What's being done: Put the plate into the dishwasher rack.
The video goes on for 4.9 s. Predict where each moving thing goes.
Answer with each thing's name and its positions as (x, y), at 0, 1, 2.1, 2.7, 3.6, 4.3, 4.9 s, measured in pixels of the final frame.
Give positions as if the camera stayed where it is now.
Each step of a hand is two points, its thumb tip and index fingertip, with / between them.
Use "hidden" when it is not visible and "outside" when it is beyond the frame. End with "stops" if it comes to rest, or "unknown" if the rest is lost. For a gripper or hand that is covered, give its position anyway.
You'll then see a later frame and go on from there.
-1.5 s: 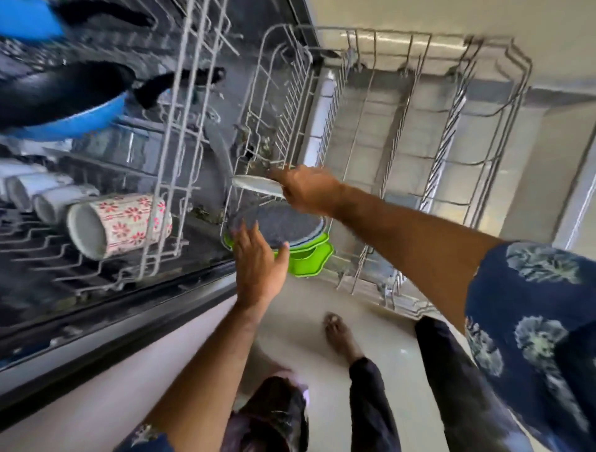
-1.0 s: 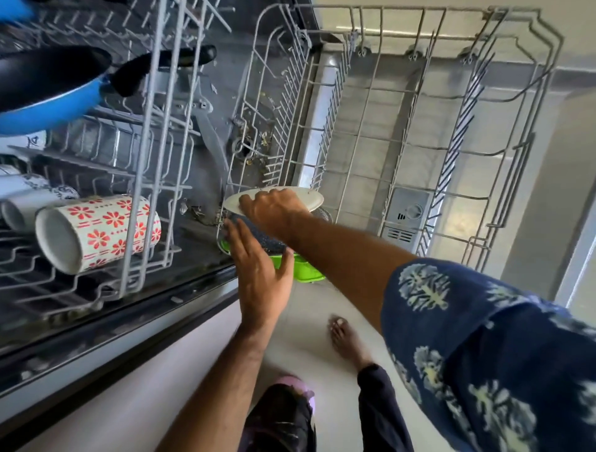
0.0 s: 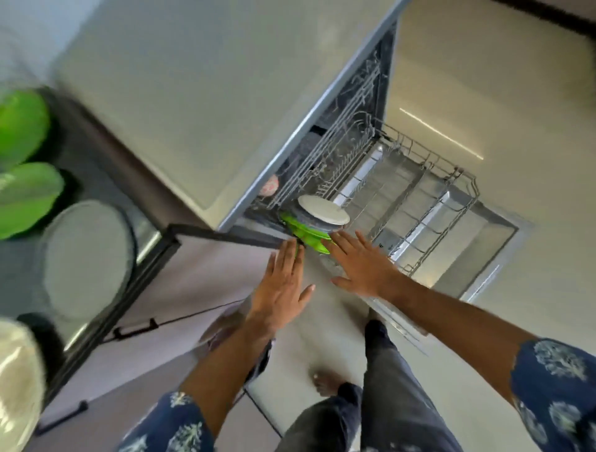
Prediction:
round green plate: hidden outside outside outside (364, 202) (328, 199) (330, 192)
left hand: (311, 286)/(294, 248) outside outside outside (331, 240)/(326, 230) (321, 229)/(310, 215) (323, 229)/(310, 214)
right hand: (329, 277)/(326, 236) outside outside outside (373, 210)/(372, 202) (319, 204)/(314, 192) (332, 202)/(328, 184)

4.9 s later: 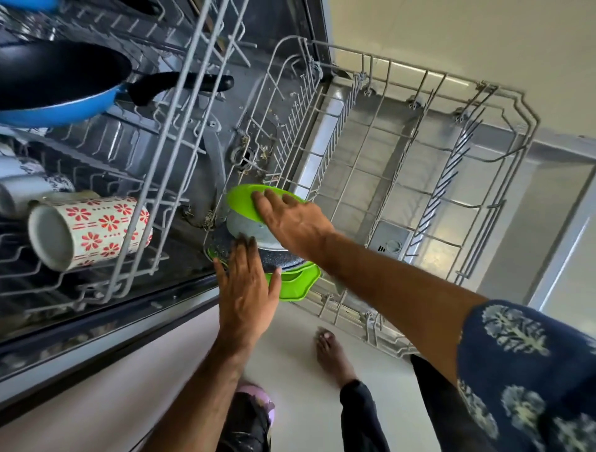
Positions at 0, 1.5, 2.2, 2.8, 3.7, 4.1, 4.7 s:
round green plate: (264, 202) (274, 218) stops
left hand: (275, 268)/(248, 244) (285, 301)/(256, 260) unknown
right hand: (275, 215)/(258, 186) (330, 253)/(307, 211) unknown

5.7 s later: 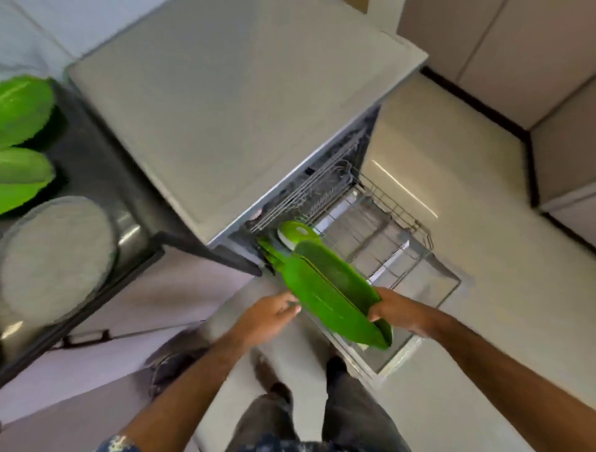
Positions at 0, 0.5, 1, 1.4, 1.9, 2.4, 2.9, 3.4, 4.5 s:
green leaf-shaped plate: (335, 294) (323, 228) (304, 228) (304, 227) (305, 221) (309, 225) stops
left hand: (300, 309)/(298, 310) (295, 259)/(294, 245) (294, 256)/(294, 243) (293, 257)/(294, 242) (293, 257)/(295, 241) (292, 259)/(293, 242) (312, 284)/(300, 260) (196, 402)/(171, 366) outside
right hand: (370, 321)/(354, 311) (337, 244)/(334, 238) (317, 233)/(314, 226) (325, 242)/(317, 228) (322, 237)/(318, 226) (326, 251)/(321, 228) (323, 279)/(326, 250) (213, 398)/(210, 332) outside

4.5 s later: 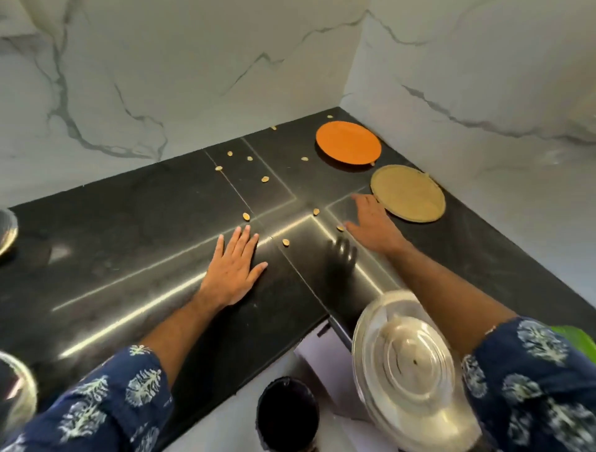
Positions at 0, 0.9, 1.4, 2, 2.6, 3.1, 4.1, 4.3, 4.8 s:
orange plate: (348, 143) (330, 160) (341, 172) outside hidden outside outside outside outside
left hand: (266, 259)/(256, 231) (256, 252)/(249, 227) (258, 255)/(252, 231) (351, 375)/(373, 357) outside outside outside outside outside
right hand: (347, 222)/(354, 198) (347, 185)/(357, 181) (360, 203)/(359, 191) outside unknown

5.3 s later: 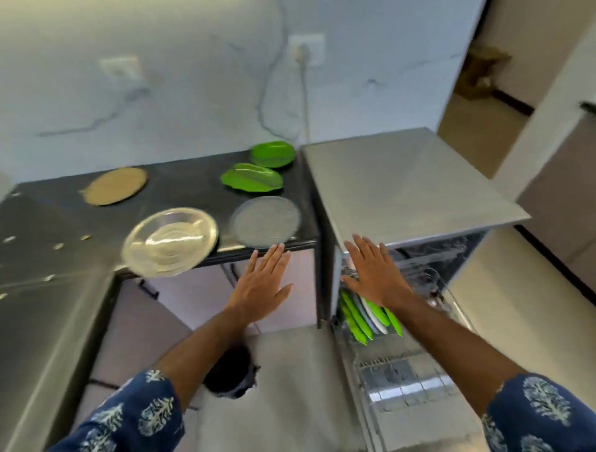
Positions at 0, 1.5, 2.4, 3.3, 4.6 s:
tan speckled plate: (115, 185) (115, 185) (126, 187) (383, 284) (419, 280)
left hand: (288, 285)/(283, 257) (112, 257)/(104, 244) (111, 259)/(106, 248) (339, 247)/(349, 237) (413, 258)/(418, 251)
right hand: (343, 279)/(349, 245) (129, 199)/(123, 186) (149, 182)/(146, 181) (424, 284)/(414, 286) (423, 292)/(425, 285)

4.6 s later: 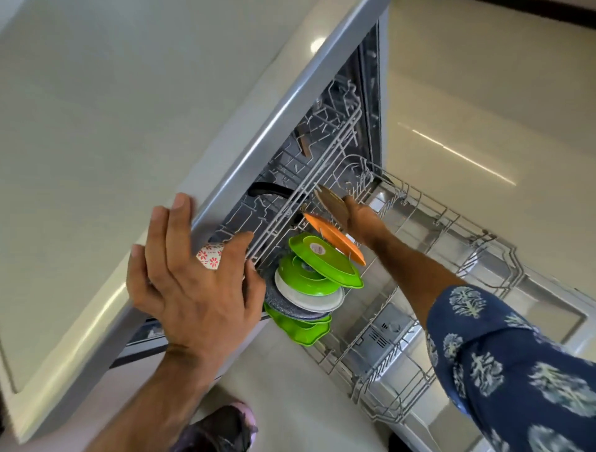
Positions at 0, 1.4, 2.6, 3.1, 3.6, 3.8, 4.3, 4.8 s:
tan speckled plate: (332, 205) (352, 217) stops
gray speckled plate: outside outside (23, 383) outside (440, 291) (430, 231) (355, 189) (352, 198)
left hand: (241, 255)/(238, 236) outside outside outside (213, 206)/(229, 97) (310, 135)/(321, 22) (309, 80)/(337, 9) (311, 83)/(334, 12)
right hand: (347, 220)/(346, 204) outside outside unknown

